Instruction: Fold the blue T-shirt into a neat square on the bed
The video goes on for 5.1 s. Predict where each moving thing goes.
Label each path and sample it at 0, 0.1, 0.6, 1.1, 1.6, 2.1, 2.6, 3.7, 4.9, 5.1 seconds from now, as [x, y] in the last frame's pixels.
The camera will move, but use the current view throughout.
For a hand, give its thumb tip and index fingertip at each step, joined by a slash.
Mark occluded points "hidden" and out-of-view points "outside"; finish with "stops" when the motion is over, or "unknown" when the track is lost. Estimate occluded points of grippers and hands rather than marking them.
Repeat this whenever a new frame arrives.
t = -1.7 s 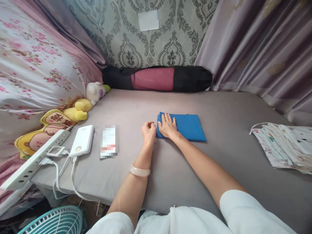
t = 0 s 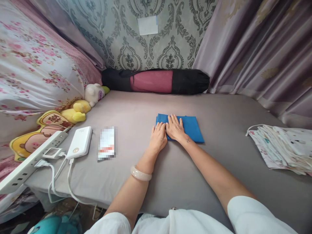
left hand: [164, 131]/[166, 124] [165, 132]/[167, 125] [170, 133]/[167, 126] [173, 136]/[168, 126] unknown
right hand: [167, 123]/[169, 117] [168, 124]/[169, 117] [171, 123]/[173, 116] [174, 124]/[176, 117] [181, 124]/[184, 118] [185, 123]/[188, 117] [186, 125]/[190, 119] [189, 122]/[189, 121] [188, 123]/[188, 118] [190, 122]/[190, 120]

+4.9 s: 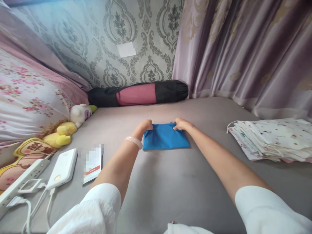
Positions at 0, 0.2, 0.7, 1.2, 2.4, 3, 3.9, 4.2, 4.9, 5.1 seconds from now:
blue folded T-shirt: [166, 136] [166, 135] [165, 118] [166, 127] [165, 134] stops
left hand: [153, 130]/[152, 126] [151, 130]/[151, 127] [147, 113]/[148, 109] [145, 129]/[149, 127] [165, 138]/[160, 131] [165, 135]/[161, 134] [164, 130]/[165, 124] [164, 130]/[165, 125] [164, 129]/[159, 123] [163, 129]/[158, 123]
right hand: [174, 129]/[174, 124] [176, 128]/[176, 126] [182, 113]/[180, 110] [187, 128]/[183, 128] [168, 137]/[169, 130] [167, 132]/[168, 131] [166, 132]/[165, 123] [167, 132]/[166, 125] [167, 130]/[170, 123] [168, 130]/[170, 123]

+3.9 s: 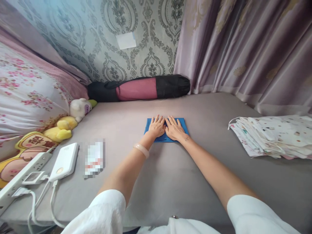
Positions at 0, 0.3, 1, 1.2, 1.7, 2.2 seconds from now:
left hand: [165, 126]/[165, 120] [164, 126]/[165, 121] [164, 124]/[159, 119] [163, 125]/[158, 119] [160, 125]/[154, 119] [155, 125]/[149, 121]
right hand: [167, 127]/[166, 119] [167, 128]/[166, 120] [168, 126]/[170, 119] [169, 125]/[171, 119] [171, 125]/[175, 119] [176, 125]/[180, 119]

